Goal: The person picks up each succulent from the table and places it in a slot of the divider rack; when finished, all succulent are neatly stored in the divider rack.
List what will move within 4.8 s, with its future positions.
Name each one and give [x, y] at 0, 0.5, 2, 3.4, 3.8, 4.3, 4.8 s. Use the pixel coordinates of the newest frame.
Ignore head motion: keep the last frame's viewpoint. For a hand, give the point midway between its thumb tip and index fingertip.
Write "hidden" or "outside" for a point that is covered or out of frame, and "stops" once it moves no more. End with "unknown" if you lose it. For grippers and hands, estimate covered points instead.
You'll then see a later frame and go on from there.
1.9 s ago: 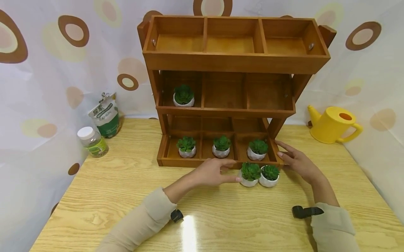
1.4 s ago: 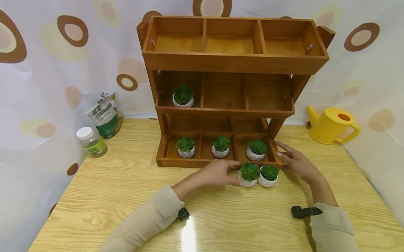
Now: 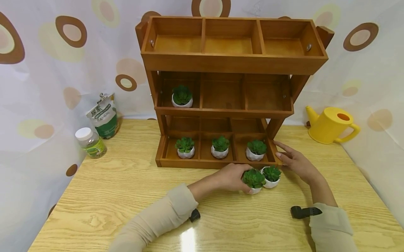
green succulent in white pot: [253, 181] [250, 180] [228, 145] [218, 100] [221, 93] [227, 93] [232, 96]
left hand: [257, 179] [253, 177] [234, 143] [222, 99] [223, 92] [230, 91] [234, 95]

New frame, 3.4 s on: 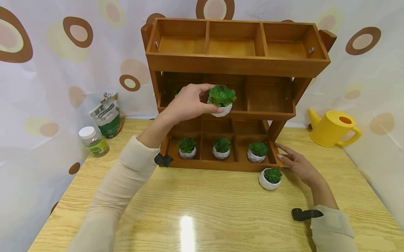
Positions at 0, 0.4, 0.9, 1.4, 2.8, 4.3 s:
green succulent in white pot: [221, 101] [223, 94] [230, 94] [234, 98] [229, 100] [229, 100]
left hand: [225, 100] [226, 93] [232, 92] [237, 97] [241, 101] [258, 164]

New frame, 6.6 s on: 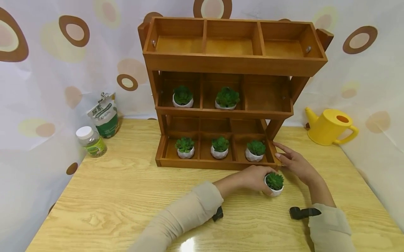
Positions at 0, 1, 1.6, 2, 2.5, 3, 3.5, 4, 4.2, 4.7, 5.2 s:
green succulent in white pot: [274, 184] [255, 167] [250, 147] [249, 139] [253, 127] [261, 111] [263, 100] [270, 94] [273, 95] [276, 98] [276, 99]
left hand: [277, 181] [260, 162] [254, 144] [252, 135] [257, 124] [264, 109] [266, 99] [274, 94] stops

